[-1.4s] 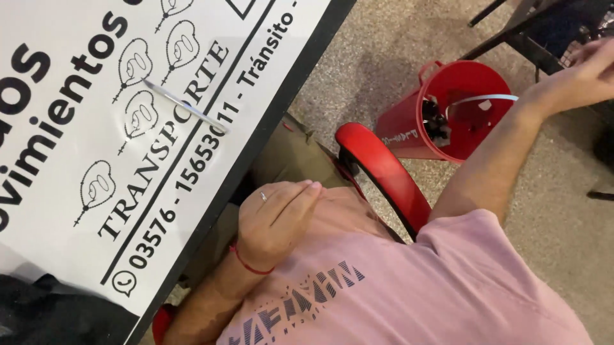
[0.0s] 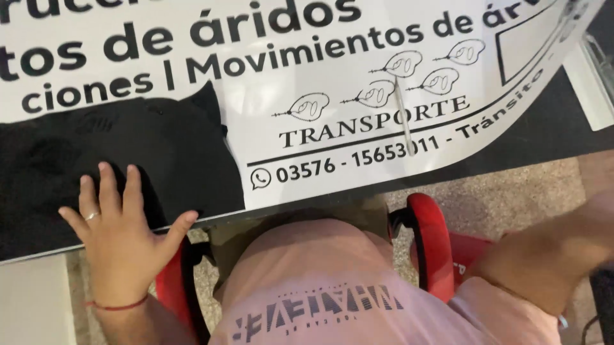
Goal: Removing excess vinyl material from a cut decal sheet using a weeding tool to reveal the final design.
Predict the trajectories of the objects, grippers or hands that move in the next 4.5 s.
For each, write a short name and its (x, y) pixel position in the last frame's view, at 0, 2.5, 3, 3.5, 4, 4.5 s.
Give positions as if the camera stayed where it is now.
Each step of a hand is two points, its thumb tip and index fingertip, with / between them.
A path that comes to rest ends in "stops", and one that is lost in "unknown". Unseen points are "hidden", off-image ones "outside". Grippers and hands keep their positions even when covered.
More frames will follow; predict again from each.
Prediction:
silver craft knife: (404, 116) hidden hidden hidden (464, 148) (305, 80)
black vinyl sheet: (106, 172) (105, 168) (80, 155) (117, 173) (143, 166) (123, 169)
white decal sheet with black lettering: (278, 72) hidden hidden (183, 89) (146, 94) (146, 94)
long aluminum ruler: (588, 81) hidden hidden (484, 142) (411, 125) (375, 184)
left hand: (194, 213)/(131, 168) (209, 217)/(154, 162) (195, 167)/(154, 127) (235, 195)/(223, 156) (185, 209)/(171, 162) (255, 137)/(231, 95)

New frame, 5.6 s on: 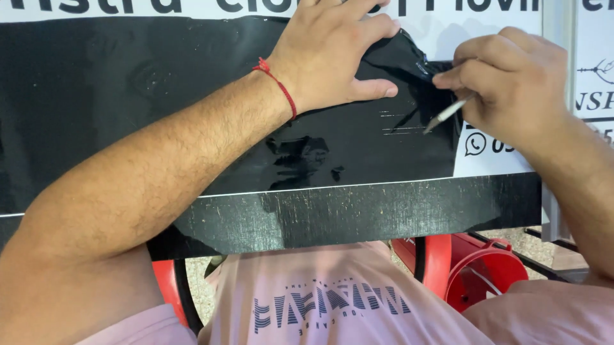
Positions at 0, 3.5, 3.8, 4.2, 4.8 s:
silver craft knife: (451, 110) hidden (520, 98) (493, 121) (458, 152)
left hand: (393, 92)/(388, 34) (410, 82)/(414, 85) (434, 103)/(394, 89) (418, 53)/(419, 37) (414, 75)/(400, 57)

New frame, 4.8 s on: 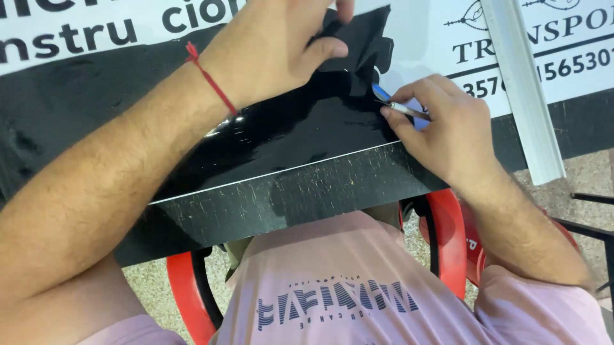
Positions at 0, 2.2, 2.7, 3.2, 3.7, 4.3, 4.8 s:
silver craft knife: (411, 111) (391, 91) (397, 81) (406, 72) (424, 48) (435, 62) (409, 80)
black vinyl sheet: (178, 115) (180, 122) (199, 113) (193, 115) stops
right hand: (386, 109)/(398, 101) (364, 114)/(370, 82) (376, 99)/(378, 73) (391, 84)/(389, 60) (399, 85)/(407, 53) (398, 81)/(426, 49) (392, 91)/(410, 52)

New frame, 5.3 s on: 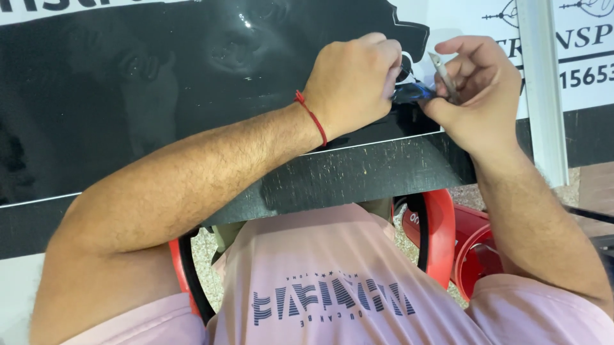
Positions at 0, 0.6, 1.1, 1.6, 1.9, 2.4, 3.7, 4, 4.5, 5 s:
silver craft knife: (444, 78) (461, 62) (457, 74) (499, 62) (461, 103) (452, 103) (476, 152) (479, 153) (476, 154) (461, 158)
left hand: (386, 70)/(383, 76) (403, 75)/(423, 0) (356, 50)/(386, 31) (379, 102)/(406, 72) (396, 124)/(357, 107) (369, 113)/(372, 124) (383, 173)/(392, 113) (383, 171)/(380, 116) (333, 165)/(357, 121) (336, 161)/(346, 124)
right hand: (425, 97)/(439, 53) (427, 81)/(459, 47) (460, 96)/(464, 49) (480, 89)/(485, 64) (426, 124)/(449, 101) (410, 131)/(441, 104) (459, 143)/(468, 138) (462, 137)/(471, 141) (462, 141)/(458, 131) (434, 143)/(438, 141)

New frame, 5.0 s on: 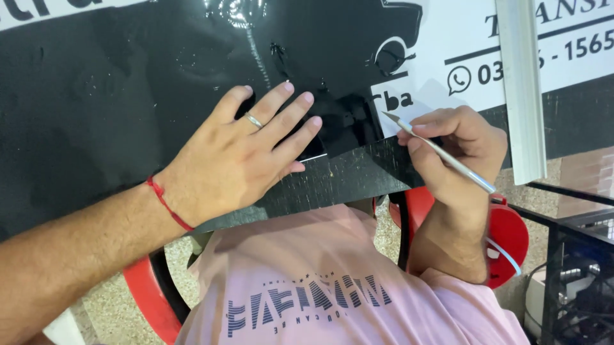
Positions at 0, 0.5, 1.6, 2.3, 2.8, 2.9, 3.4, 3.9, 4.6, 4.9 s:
silver craft knife: (441, 153) (438, 153) (427, 154) (411, 158) (404, 157) (404, 157) (407, 141) (386, 128) (391, 38) (391, 38)
left hand: (306, 160)/(314, 119) (306, 160)/(322, 118) (283, 166)/(283, 126) (265, 173)/(260, 134) (215, 187)/(217, 145) (210, 189)/(210, 147) (211, 203)/(211, 151) (228, 201)/(216, 139) (227, 198)/(211, 142) (227, 197)/(210, 141)
right hand: (412, 137)/(416, 135) (409, 141)/(413, 138) (402, 140)/(405, 143) (387, 144)/(387, 144) (385, 146)/(384, 143) (383, 146)/(384, 142) (384, 154)/(378, 136) (375, 135)/(370, 121) (354, 140)/(339, 120) (348, 157)/(337, 113)

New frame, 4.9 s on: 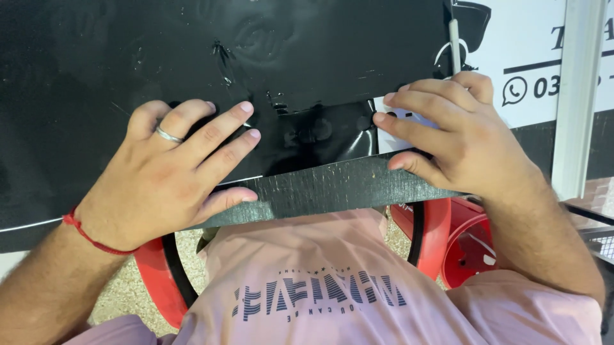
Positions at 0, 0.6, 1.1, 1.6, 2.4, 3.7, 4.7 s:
left hand: (260, 192)/(248, 133) (242, 189)/(226, 142) (223, 189)/(203, 147) (219, 190)/(206, 145) (211, 189)/(193, 148) (175, 173)/(155, 159) (160, 172)/(142, 163)
right hand: (391, 163)/(382, 116) (389, 170)/(380, 126) (380, 180)/(372, 122) (376, 180)/(363, 120) (376, 181)/(364, 125) (340, 182)/(355, 131) (335, 168)/(330, 119)

